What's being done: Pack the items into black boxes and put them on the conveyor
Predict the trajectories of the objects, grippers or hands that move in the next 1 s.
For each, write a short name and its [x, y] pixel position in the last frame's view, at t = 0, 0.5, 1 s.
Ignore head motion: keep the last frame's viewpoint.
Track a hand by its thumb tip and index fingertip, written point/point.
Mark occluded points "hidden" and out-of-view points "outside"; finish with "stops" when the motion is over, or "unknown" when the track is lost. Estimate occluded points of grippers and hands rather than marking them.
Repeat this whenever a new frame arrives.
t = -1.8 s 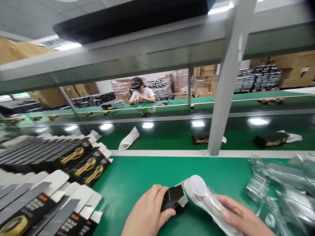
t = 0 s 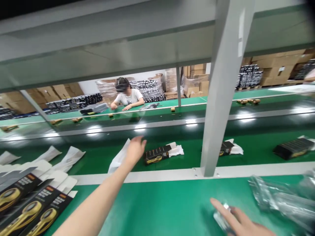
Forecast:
white wrapped item: [120, 159] [130, 163] [143, 221]
left hand: [147, 143]/[145, 138] [135, 157]/[134, 156] [140, 198]/[148, 197]

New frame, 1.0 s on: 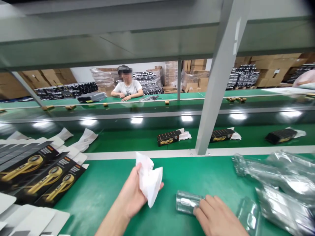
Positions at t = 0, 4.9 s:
white wrapped item: [149, 179] [182, 136]
white wrapped item: [85, 140] [152, 187]
clear plastic tray: [249, 215] [185, 186]
left hand: [145, 165]/[151, 166] [150, 176]/[157, 175]
right hand: [204, 212]/[199, 216] [183, 192]/[183, 177]

